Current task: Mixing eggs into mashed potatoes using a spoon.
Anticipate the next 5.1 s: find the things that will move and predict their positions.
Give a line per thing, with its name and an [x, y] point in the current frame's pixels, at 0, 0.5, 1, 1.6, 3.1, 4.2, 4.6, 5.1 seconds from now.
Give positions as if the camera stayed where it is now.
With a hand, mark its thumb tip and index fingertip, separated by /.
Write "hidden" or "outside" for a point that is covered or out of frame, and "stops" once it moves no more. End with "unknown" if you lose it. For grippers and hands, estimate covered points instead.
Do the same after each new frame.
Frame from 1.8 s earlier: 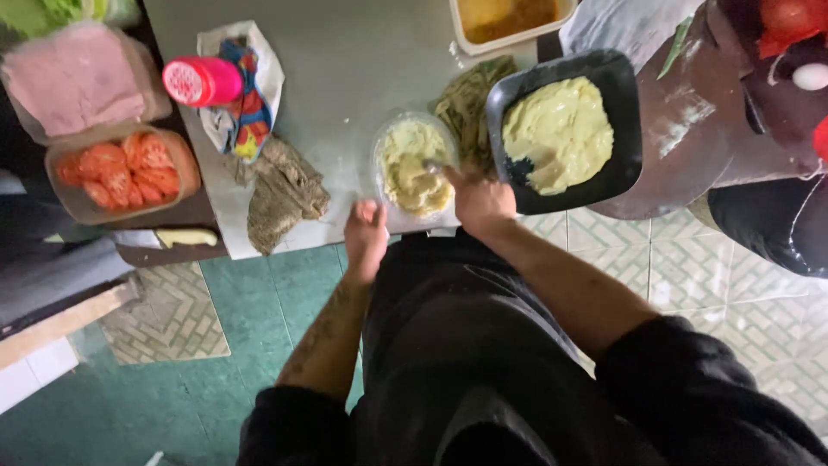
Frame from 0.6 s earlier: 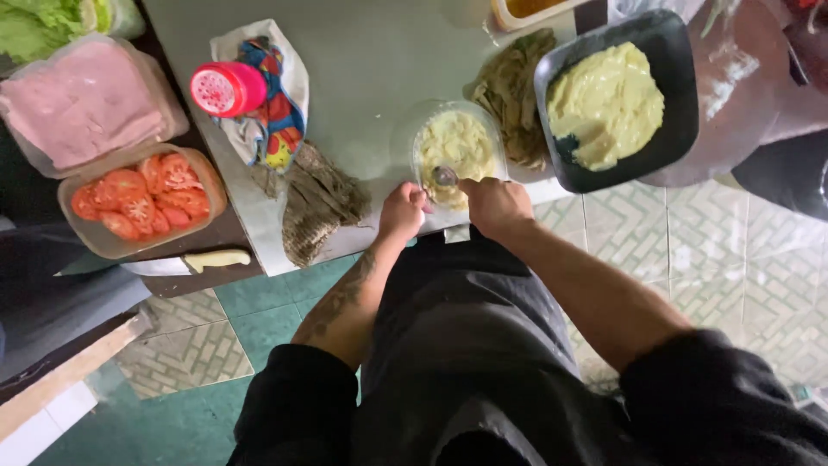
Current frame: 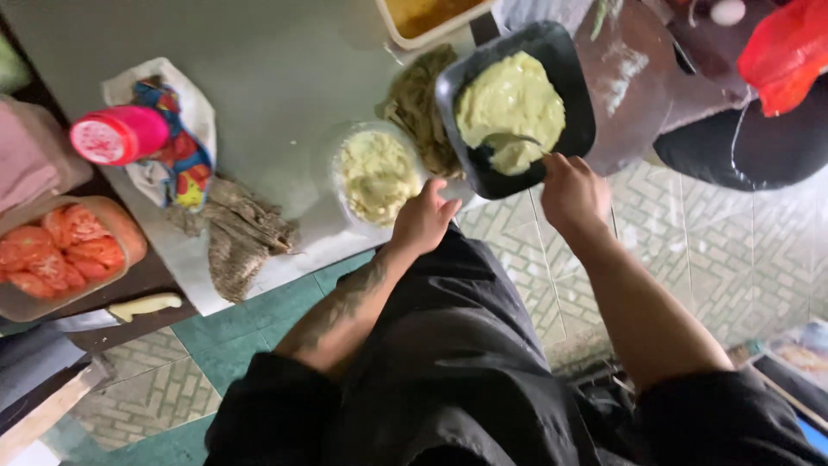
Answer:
metal spoon: [520, 140] [517, 151] [523, 130] [497, 130] [368, 208] [370, 204] [368, 183] [369, 184]
left hand: [458, 203]/[443, 183] [477, 179]/[467, 184] [427, 217]/[422, 212] [469, 166]/[452, 127] [356, 228]/[355, 229] [349, 221]/[350, 222] stops
right hand: [551, 173]/[546, 162] [521, 173]/[516, 169] [546, 143]/[542, 142] [509, 148]/[502, 143] [396, 245]/[396, 236] [386, 214]/[375, 205] [389, 206]/[384, 198] [384, 202]/[377, 194]

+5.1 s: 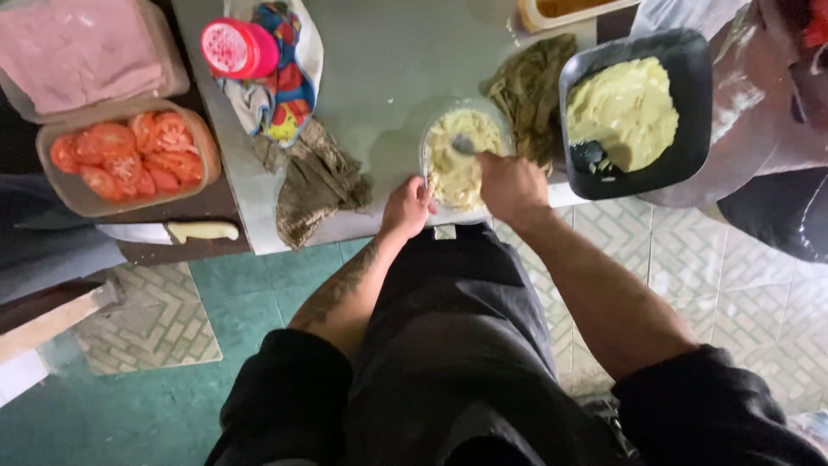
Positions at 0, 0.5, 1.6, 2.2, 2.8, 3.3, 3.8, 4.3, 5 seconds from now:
metal spoon: [471, 149] [471, 145] [473, 167] [630, 151] [604, 144] [508, 166] [484, 173] [466, 159] [449, 152]
white egg: hidden hidden hidden [457, 234] [506, 236] [418, 213] [414, 192] [409, 190] [416, 200]
left hand: [430, 183]/[427, 186] [432, 187]/[429, 193] [421, 157]/[418, 164] [464, 204]/[466, 211] [527, 210]/[523, 213] [433, 181]/[427, 186] [422, 163]/[424, 164] [417, 167]/[421, 174] [418, 169]/[420, 173]
right hand: [482, 170]/[474, 161] [485, 165]/[477, 159] [488, 184]/[479, 176] [616, 175]/[611, 164] [613, 156]/[605, 153] [524, 177]/[517, 162] [503, 191]/[485, 179] [487, 174]/[474, 172] [468, 169]/[454, 163]

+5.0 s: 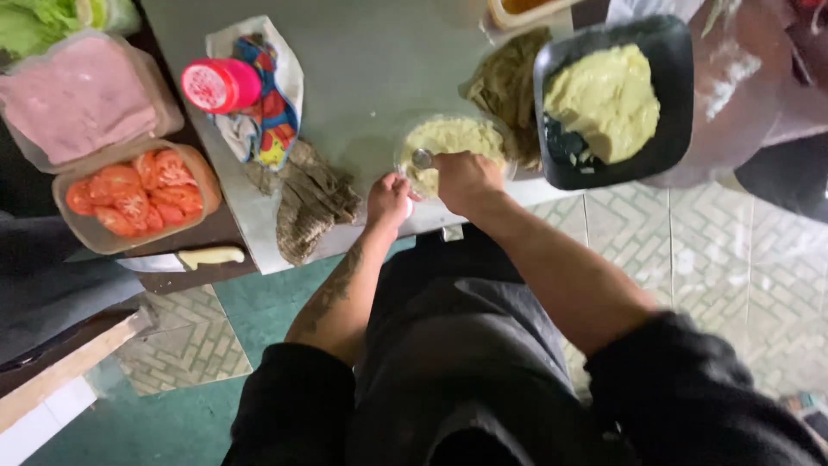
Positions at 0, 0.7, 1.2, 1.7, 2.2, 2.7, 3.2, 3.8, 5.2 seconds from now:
metal spoon: [428, 159] [471, 155] [471, 141] [461, 137] [481, 170] [470, 182] [485, 164] [483, 146] [498, 166]
white egg: [406, 207] [410, 216] [415, 215] [413, 213] [419, 218] [432, 229] [445, 240] [433, 231] [434, 233]
left hand: [404, 177]/[407, 181] [409, 182]/[415, 187] [414, 185]/[419, 191] [413, 185]/[416, 192] [417, 183]/[423, 191] [415, 177]/[411, 183] [442, 209]/[447, 214] [433, 200]/[439, 209] [434, 201]/[440, 211]
right hand: [448, 174]/[436, 169] [488, 170]/[478, 164] [486, 159]/[477, 153] [477, 150]/[469, 146] [494, 183]/[488, 178] [485, 192]/[479, 194] [498, 184]/[490, 174] [494, 162]/[488, 160] [509, 183]/[504, 176]

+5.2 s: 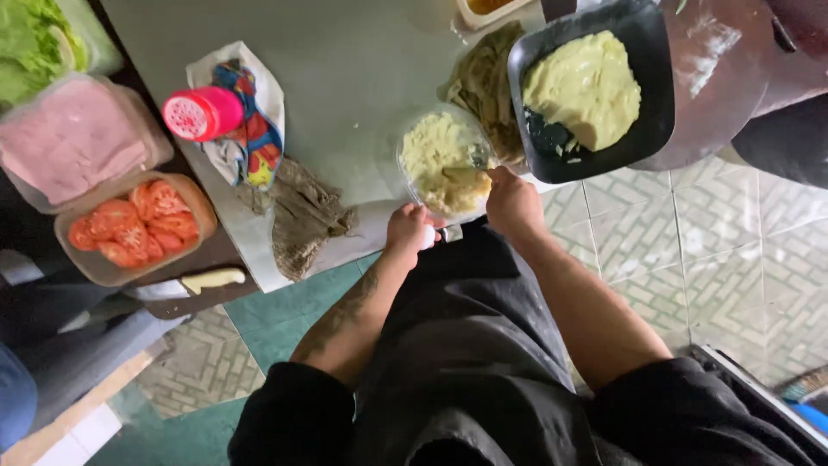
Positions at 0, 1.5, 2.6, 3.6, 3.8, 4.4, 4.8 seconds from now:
metal spoon: [481, 166] [437, 153] [569, 155] [571, 121] [565, 119] [559, 149] [476, 155]
clear plastic container of mashed potatoes: [444, 160] [447, 171] [440, 140] stops
white egg: [427, 237] [424, 237] [404, 219] hidden hidden hidden hidden
left hand: [424, 205]/[430, 215] [418, 210]/[428, 219] [394, 190]/[398, 191] [402, 282]/[405, 290] [411, 279]/[413, 288] [407, 278]/[408, 287] [390, 287]/[392, 296]
right hand: [493, 181]/[489, 175] [455, 175]/[437, 162] [592, 185]/[586, 176] [616, 144]/[606, 127] [606, 149]/[595, 132] [597, 157]/[588, 160] [516, 167]/[500, 163]

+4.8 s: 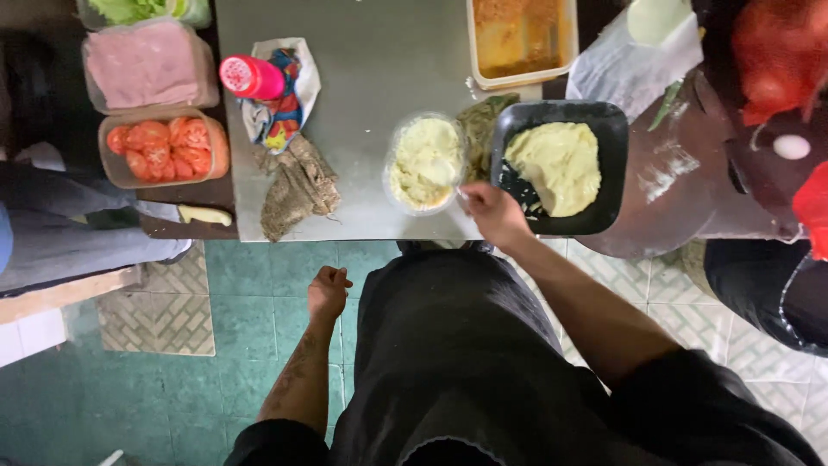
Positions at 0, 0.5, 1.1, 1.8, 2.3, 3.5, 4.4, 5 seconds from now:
metal spoon: [453, 185] [433, 172] [440, 184] [539, 197] stops
white egg: hidden hidden hidden [438, 254] hidden [448, 218] [416, 159] [538, 296]
left hand: [343, 268]/[343, 278] [322, 284]/[322, 294] [354, 265]/[354, 270] [437, 242]/[445, 235] [419, 269]/[415, 261] [352, 315]/[344, 308] [282, 277]/[283, 273] [346, 260]/[345, 255]
right hand: [470, 196]/[462, 191] [450, 195]/[438, 177] [472, 208]/[461, 191] [513, 255]/[519, 230] [547, 285]/[547, 265] [443, 225]/[443, 207] [395, 164]/[421, 145] [552, 292]/[548, 284]

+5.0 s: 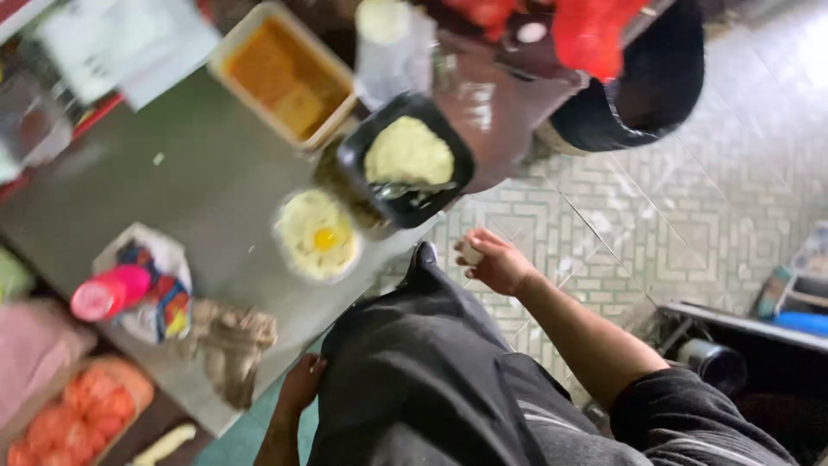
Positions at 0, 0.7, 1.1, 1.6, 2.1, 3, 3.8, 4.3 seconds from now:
metal spoon: [408, 189] [418, 189] [421, 194] [337, 243] [343, 242] [338, 209] [344, 220] [347, 237]
left hand: [324, 361]/[320, 358] [334, 291]/[334, 290] [305, 291]/[304, 293] [298, 276]/[296, 280] [299, 274]/[301, 280] [305, 279]/[301, 268] [303, 280]/[299, 272] [303, 281]/[307, 277]
right hand: [476, 240]/[469, 237] [443, 192]/[440, 180] [421, 201]/[423, 195] [325, 239]/[331, 240] [335, 247]/[330, 245] [329, 211]/[329, 213] [336, 221]/[341, 223] [349, 242]/[347, 241]

